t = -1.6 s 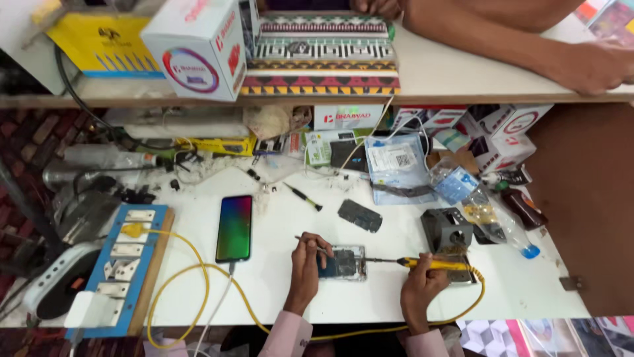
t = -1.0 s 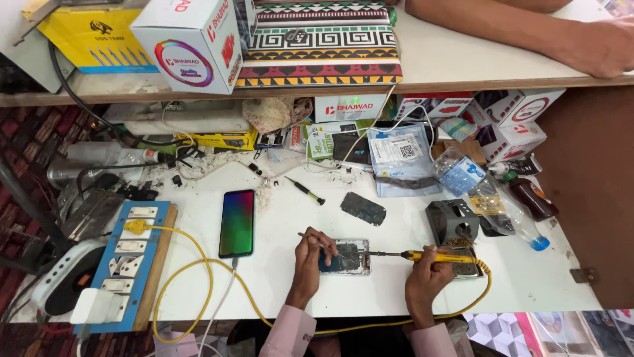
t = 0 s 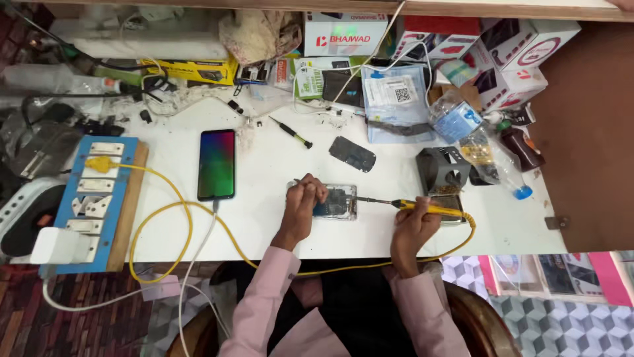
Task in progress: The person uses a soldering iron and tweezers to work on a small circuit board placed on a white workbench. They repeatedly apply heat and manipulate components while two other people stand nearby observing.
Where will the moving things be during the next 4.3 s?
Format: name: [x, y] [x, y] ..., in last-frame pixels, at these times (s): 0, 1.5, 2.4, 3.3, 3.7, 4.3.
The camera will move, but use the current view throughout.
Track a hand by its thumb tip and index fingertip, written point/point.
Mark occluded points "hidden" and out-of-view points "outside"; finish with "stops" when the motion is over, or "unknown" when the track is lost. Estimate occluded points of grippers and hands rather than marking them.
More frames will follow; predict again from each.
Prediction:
yellow soldering iron: [412, 205] [410, 220] stops
left hand: [313, 187]/[318, 202] [308, 185]/[313, 203] [311, 187]/[316, 205] [319, 181]/[327, 197] [315, 185]/[323, 196] [311, 179]/[320, 175]

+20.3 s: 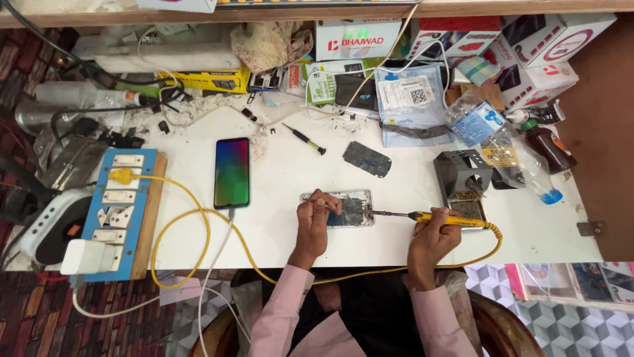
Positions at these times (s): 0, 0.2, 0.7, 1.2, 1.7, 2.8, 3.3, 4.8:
left hand: [319, 197]/[331, 211] [317, 198]/[330, 212] [314, 191]/[325, 208] [311, 185]/[322, 203] [309, 186]/[323, 204] [311, 190]/[323, 207] [312, 189]/[322, 207] [317, 195]/[328, 211]

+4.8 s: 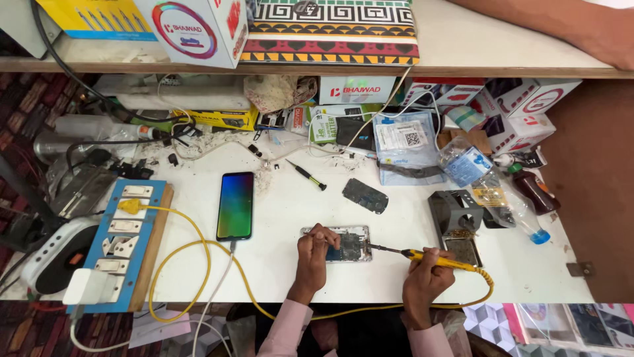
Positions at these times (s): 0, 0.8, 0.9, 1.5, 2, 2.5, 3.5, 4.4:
yellow soldering iron: [423, 257] [422, 255] [422, 262] [422, 258] [422, 258] [420, 261] [412, 271] [414, 261]
right hand: [434, 250]/[424, 255] [437, 249]/[424, 254] [436, 249]/[425, 255] [434, 248]/[424, 252] [435, 251]/[425, 255] [433, 255]/[424, 257] [419, 268]/[420, 265] [421, 261]/[416, 262]

